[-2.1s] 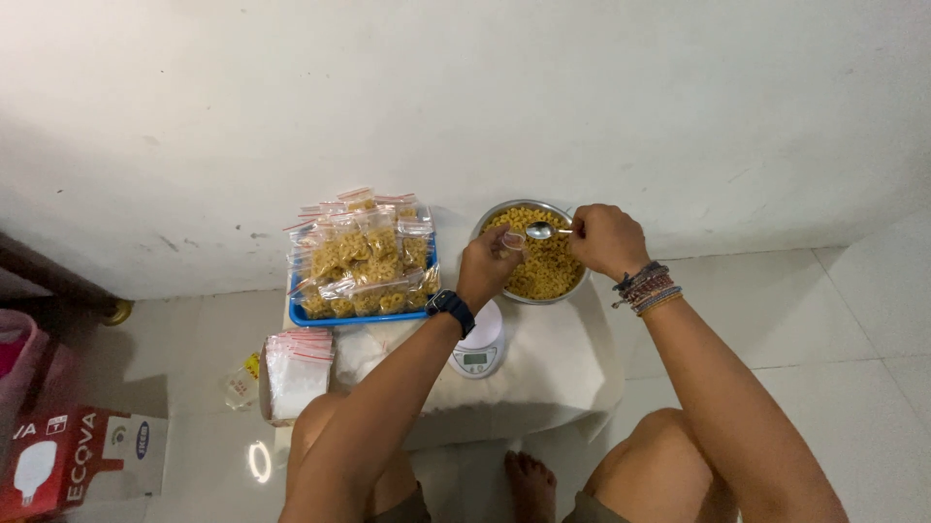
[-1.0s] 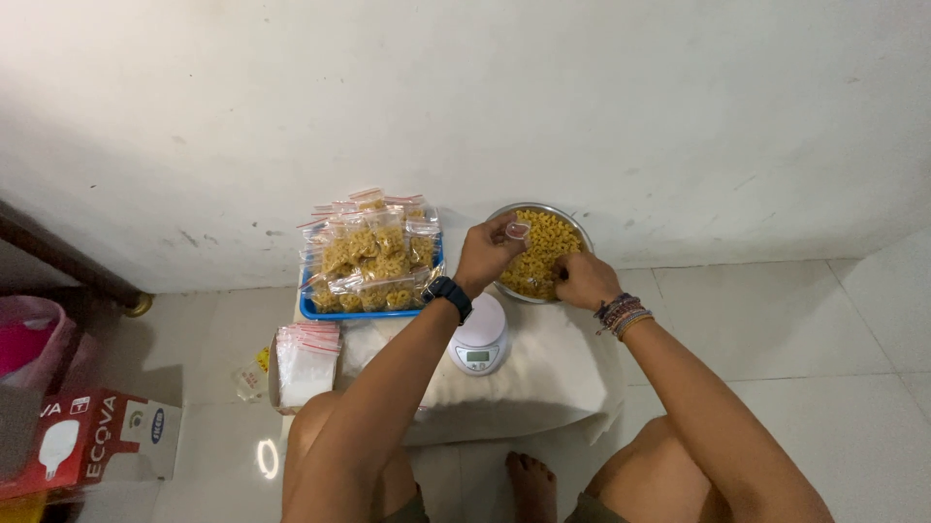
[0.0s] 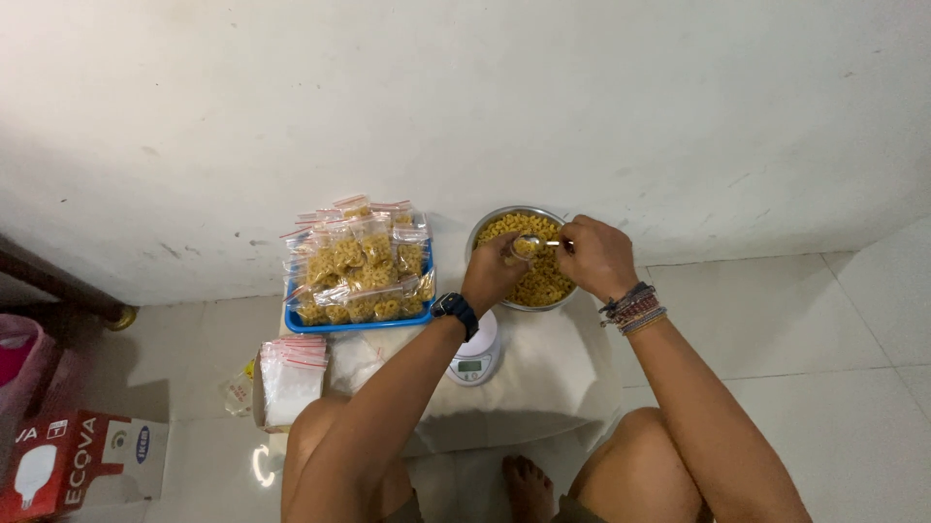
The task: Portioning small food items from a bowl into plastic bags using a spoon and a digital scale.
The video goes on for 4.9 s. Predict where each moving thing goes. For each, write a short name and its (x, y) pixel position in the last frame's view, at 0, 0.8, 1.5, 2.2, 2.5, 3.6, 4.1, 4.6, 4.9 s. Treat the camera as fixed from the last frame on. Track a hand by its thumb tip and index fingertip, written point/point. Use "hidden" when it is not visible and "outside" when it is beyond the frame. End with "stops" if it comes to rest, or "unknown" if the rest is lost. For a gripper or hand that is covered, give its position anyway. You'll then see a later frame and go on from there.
metal spoon: (556, 243) (551, 272) (552, 266) (551, 272) (570, 221) (557, 242) (589, 231) (560, 272) (565, 270)
left hand: (526, 262)/(514, 233) (522, 248)/(512, 217) (524, 276)/(525, 250) (511, 263)/(514, 242) (510, 259)/(509, 245) (509, 258)/(513, 243) (506, 266)/(511, 245) (511, 260)/(512, 242) (512, 265)/(514, 252)
right hand: (564, 246)/(564, 246) (561, 251)/(555, 239) (536, 235)/(533, 234) (570, 276)/(564, 270) (587, 223)/(578, 223) (570, 237)/(564, 241) (582, 228)/(580, 231) (569, 262)/(574, 270) (538, 235)/(535, 231)

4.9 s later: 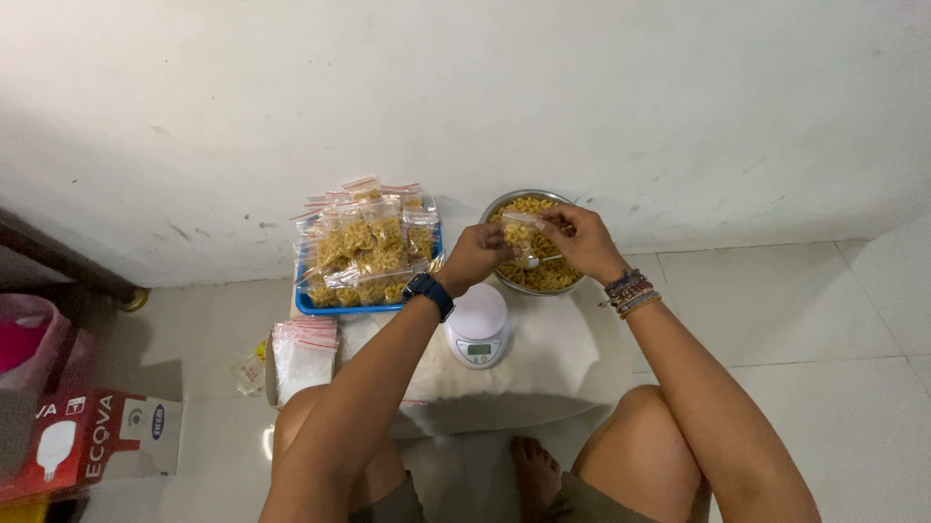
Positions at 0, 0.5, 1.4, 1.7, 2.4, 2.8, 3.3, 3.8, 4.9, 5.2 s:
small clear zip bag of snacks: (521, 234) (495, 277) (480, 313) (479, 313) (479, 310) (479, 310) (479, 310) (478, 312) (497, 241) (496, 240)
left hand: (517, 250)/(519, 238) (493, 290)/(489, 272) (477, 314)/(471, 297) (474, 304)/(468, 285) (473, 284)/(462, 270) (473, 281)/(463, 269) (470, 281)/(464, 271) (469, 282)/(466, 273) (525, 242)/(498, 231) (520, 241)/(496, 226)
right hand: (542, 221)/(540, 217) (510, 254)/(510, 258) (491, 284)/(495, 285) (494, 288)/(495, 283) (496, 277)/(483, 266) (494, 280)/(485, 271) (492, 281)/(492, 271) (498, 285)/(499, 277) (520, 220)/(520, 230) (560, 257)/(561, 258)

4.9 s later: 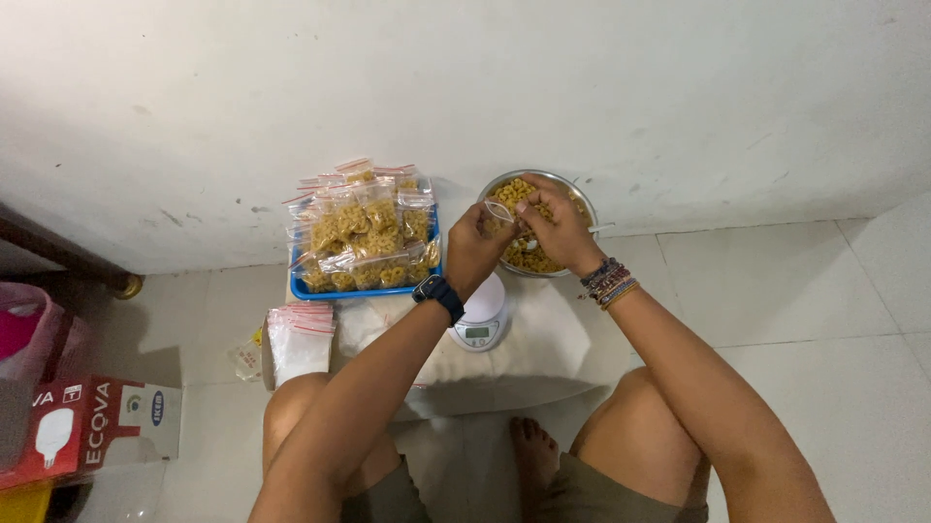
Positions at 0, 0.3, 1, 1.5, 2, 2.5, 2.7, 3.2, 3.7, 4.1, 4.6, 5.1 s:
metal spoon: (567, 237) (559, 238) (545, 209) (534, 223) (551, 212) (557, 241) (560, 240) (567, 239) (574, 238) stops
small clear zip bag of snacks: (496, 222) (495, 221) (497, 223) (499, 228) (494, 222) (486, 224) (487, 227) (492, 256) (476, 276) (473, 288) (478, 297) (478, 295)
left hand: (524, 224)/(497, 213) (520, 222)/(495, 208) (514, 231)/(489, 208) (515, 236)/(498, 212) (512, 232)/(489, 213) (507, 228)/(485, 221) (512, 234)/(485, 227) (499, 276)/(490, 256) (483, 288)/(472, 268) (476, 301)/(465, 271) (474, 296)/(466, 270) (467, 263)/(455, 251)
right hand: (520, 201)/(519, 212) (560, 240)/(561, 240) (549, 205)/(554, 209) (537, 220)/(541, 225) (559, 212)/(562, 215) (549, 227)/(550, 228) (512, 226)/(518, 228) (513, 232)/(513, 236) (493, 250)/(499, 254) (487, 260)/(493, 263) (489, 263)/(494, 265) (493, 264)/(495, 262)

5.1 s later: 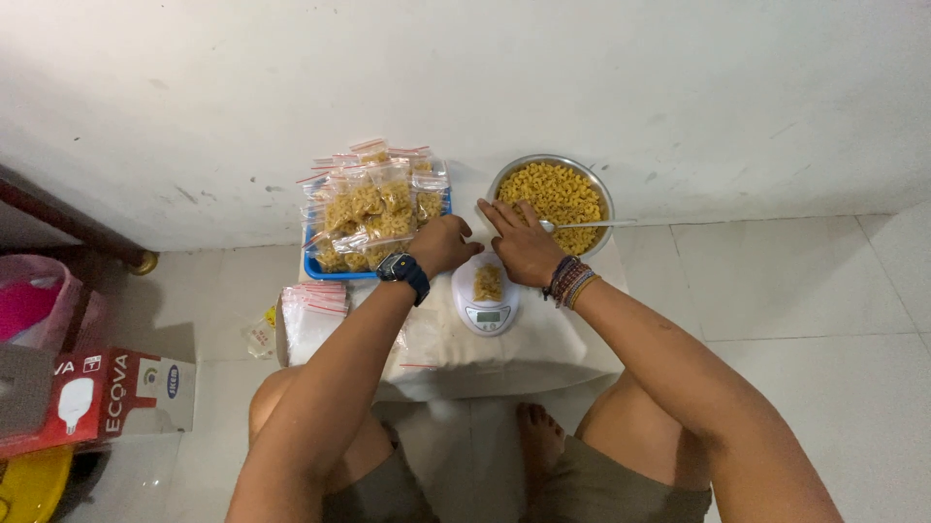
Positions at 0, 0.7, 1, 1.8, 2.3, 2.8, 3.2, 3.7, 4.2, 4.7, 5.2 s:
metal spoon: (586, 224) (586, 224) (586, 224) (586, 224) (586, 224) (586, 224) (586, 224) (580, 224) (573, 224) (568, 224) (576, 222)
small clear zip bag of snacks: (487, 280) (487, 280) (487, 280) (487, 280) (486, 281) (486, 283) (491, 263) (516, 241) (526, 219) (520, 212) (517, 218)
left hand: (477, 248)/(464, 236) (474, 250)/(470, 241) (474, 249)/(470, 241) (478, 254)/(476, 244) (485, 257)/(482, 247) (480, 256)/(478, 250) (480, 249)/(483, 249) (509, 234)/(509, 231) (536, 239)/(523, 186) (538, 224)/(514, 189) (534, 234)/(521, 202)
right hand: (503, 250)/(505, 248) (499, 240)/(495, 233) (499, 240)/(496, 234) (499, 242)/(496, 236) (500, 241)/(496, 235) (499, 241)/(496, 236) (502, 234)/(502, 232) (527, 225)/(528, 218) (547, 207)/(533, 205) (571, 217)/(571, 212) (580, 229)/(574, 215)

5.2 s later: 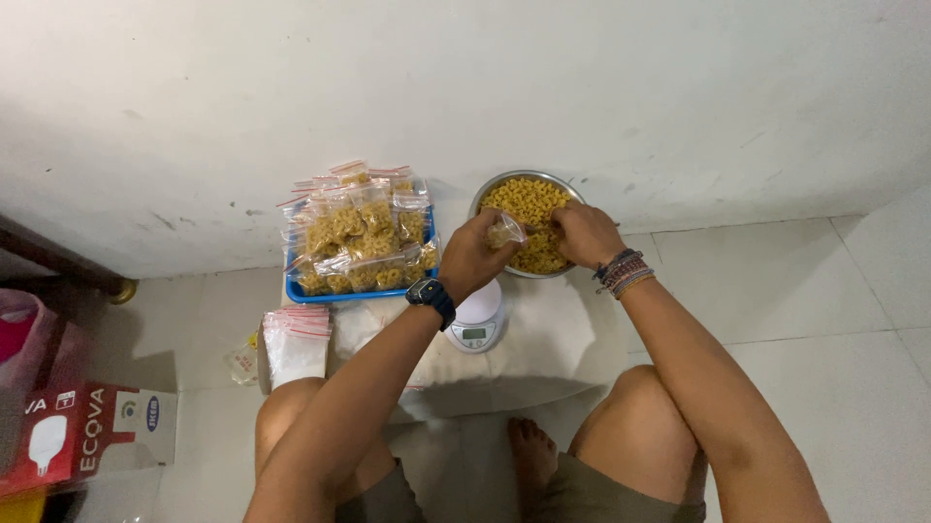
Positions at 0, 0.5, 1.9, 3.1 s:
metal spoon: (561, 232) (546, 212) (562, 240) (573, 231)
small clear zip bag of snacks: (505, 231) (494, 228) (494, 216) (475, 278)
left hand: (522, 246)/(507, 215) (510, 238)/(493, 218) (503, 242)/(500, 222) (479, 292)/(472, 269)
right hand: (566, 240)/(560, 226) (552, 211)/(550, 214) (570, 242)/(571, 243) (497, 252)/(499, 254)

